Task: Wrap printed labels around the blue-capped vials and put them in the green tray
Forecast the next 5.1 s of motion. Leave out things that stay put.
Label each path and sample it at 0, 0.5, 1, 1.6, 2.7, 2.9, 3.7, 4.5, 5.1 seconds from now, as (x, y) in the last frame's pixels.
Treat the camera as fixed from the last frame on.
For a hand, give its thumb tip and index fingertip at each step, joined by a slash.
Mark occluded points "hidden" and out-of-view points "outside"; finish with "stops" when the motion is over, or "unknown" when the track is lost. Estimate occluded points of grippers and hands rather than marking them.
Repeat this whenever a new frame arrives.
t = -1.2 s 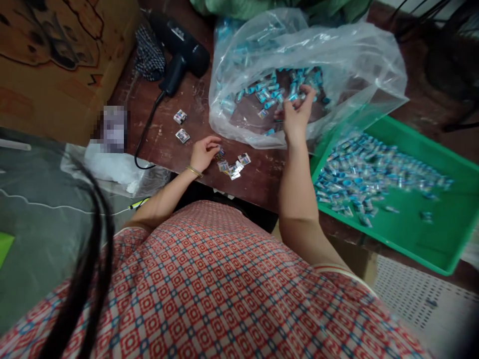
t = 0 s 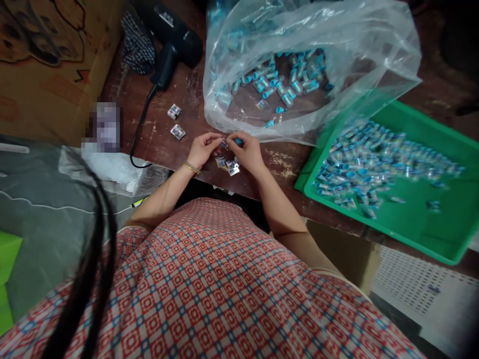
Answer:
blue-capped vial: hidden hidden hidden hidden hidden hidden hidden (257, 120) (231, 144)
small printed label: (225, 143) (229, 145) (232, 147) (233, 149) hidden hidden hidden hidden hidden
small printed label: hidden hidden hidden hidden hidden (231, 158) (213, 147) (214, 154) (222, 161)
left hand: (226, 139)/(221, 142) (230, 146)/(224, 148) (235, 146)/(235, 146) (237, 147)/(239, 149) (229, 154)/(230, 157) (230, 155)/(227, 158) (214, 150)/(210, 154) (214, 157)/(208, 156) (225, 161)/(218, 162)
right hand: (225, 139)/(225, 144) (244, 130)/(239, 126) (230, 150)/(231, 145) (232, 154)/(230, 149) (231, 156)/(229, 156) (232, 155)/(232, 151) (259, 104)/(256, 98) (251, 121)/(259, 119) (231, 144)/(235, 140)

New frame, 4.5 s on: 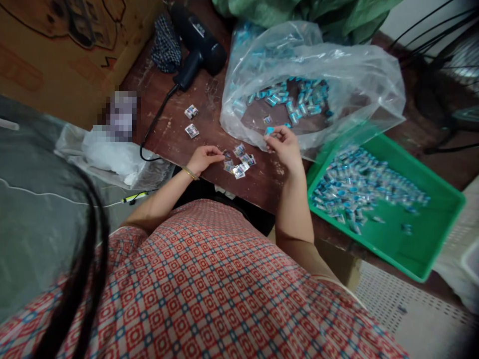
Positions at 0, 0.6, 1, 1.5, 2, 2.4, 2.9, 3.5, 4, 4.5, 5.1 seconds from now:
blue-capped vial: (269, 132) (249, 148) (246, 156) (246, 167) hidden hidden hidden hidden hidden hidden hidden
small printed label: (227, 156) (236, 163) (241, 162) (244, 167) hidden hidden hidden hidden hidden hidden hidden
left hand: (227, 158)/(220, 157) (239, 163)/(230, 163) (243, 165)/(239, 165) (247, 170)/(245, 171) (244, 168)/(244, 161) (224, 160)/(226, 156) (278, 167)/(273, 155) (212, 160)/(214, 155) (213, 159)/(215, 152) (214, 159)/(216, 153) (212, 156)/(212, 149)
right hand: (265, 132)/(272, 131) (251, 147)/(251, 145) (247, 156)/(248, 156) (242, 169)/(245, 168) (342, 167)/(351, 156) (324, 179)/(330, 169) (261, 174)/(255, 171) (261, 173)/(255, 170) (255, 170)/(253, 166) (251, 170)/(251, 166) (256, 167)/(251, 166)

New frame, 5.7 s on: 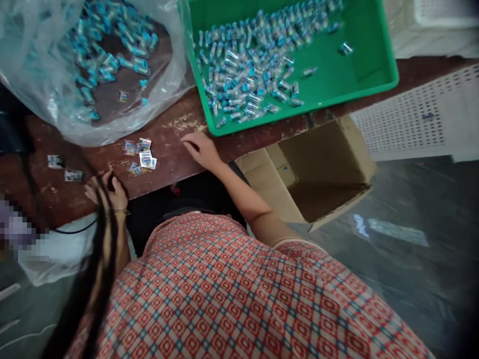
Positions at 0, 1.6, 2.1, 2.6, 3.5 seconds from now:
orange plastic chair: hidden (238, 201) (241, 214) hidden hidden
right hand: (182, 143)/(178, 143) (260, 163)/(249, 162) (235, 182)/(231, 188) (230, 174)/(226, 181) (176, 160)/(175, 155)

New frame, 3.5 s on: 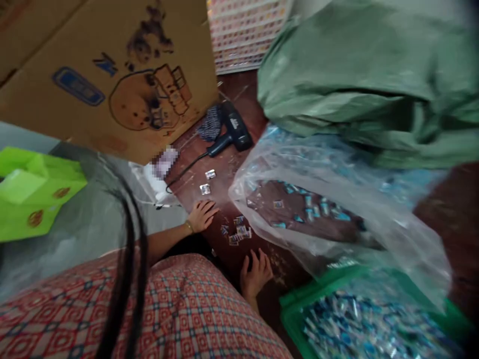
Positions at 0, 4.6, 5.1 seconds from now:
white lid with red knob: hidden (75, 16) (63, 11)
left hand: (212, 215)/(218, 208) (73, 18)/(75, 17) (61, 9)/(63, 11)
right hand: (248, 255)/(252, 249) outside/(96, 5) unknown

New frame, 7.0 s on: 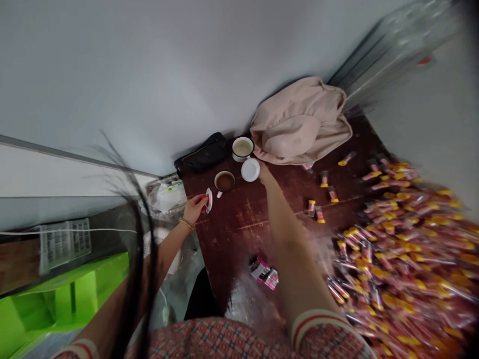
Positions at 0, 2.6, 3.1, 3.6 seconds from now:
white lid with red knob: (208, 200) outside outside outside
mug with brown-stained inside: (225, 182) outside outside hidden
left hand: (210, 198)/(208, 197) outside unknown
right hand: (250, 157)/(248, 163) outside outside unknown

